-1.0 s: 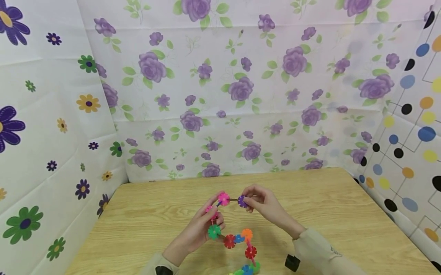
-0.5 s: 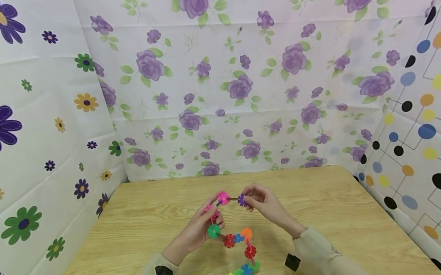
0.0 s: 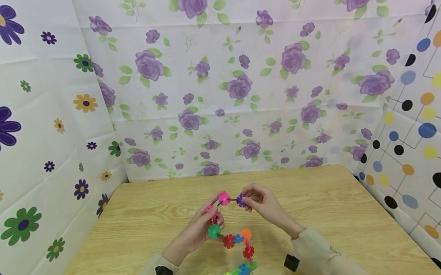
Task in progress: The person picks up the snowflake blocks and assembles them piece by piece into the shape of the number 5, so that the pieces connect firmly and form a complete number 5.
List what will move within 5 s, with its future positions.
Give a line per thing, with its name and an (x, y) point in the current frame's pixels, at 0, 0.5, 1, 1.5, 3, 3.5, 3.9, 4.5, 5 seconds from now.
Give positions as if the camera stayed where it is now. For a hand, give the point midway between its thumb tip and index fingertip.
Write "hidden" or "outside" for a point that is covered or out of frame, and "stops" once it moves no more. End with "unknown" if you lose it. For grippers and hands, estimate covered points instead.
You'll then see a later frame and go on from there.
multicolored snowflake block assembly shaped like a 5: (229, 241) (229, 237) (229, 233) (228, 231) (225, 221) (227, 221) (226, 222) (231, 217) (237, 209)
left hand: (217, 196) (219, 193) (224, 188) (227, 185) (224, 180) (226, 180) (228, 182) (228, 181) (211, 193)
right hand: (239, 196) (241, 189) (246, 186) (247, 188) (245, 177) (235, 180) (230, 185) (231, 184) (238, 178)

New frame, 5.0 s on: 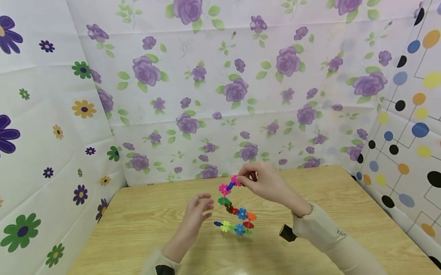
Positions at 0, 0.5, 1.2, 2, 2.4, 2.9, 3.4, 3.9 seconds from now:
multicolored snowflake block assembly shaped like a 5: (234, 211) (236, 203) (233, 201) (229, 201) (231, 210) (233, 218) stops
left hand: (209, 195) (230, 225) (230, 213) (205, 205) (207, 206) (210, 204) (215, 200) (218, 197)
right hand: (234, 180) (237, 173) (243, 168) (261, 191) (262, 211) (260, 235) (252, 251) (248, 254)

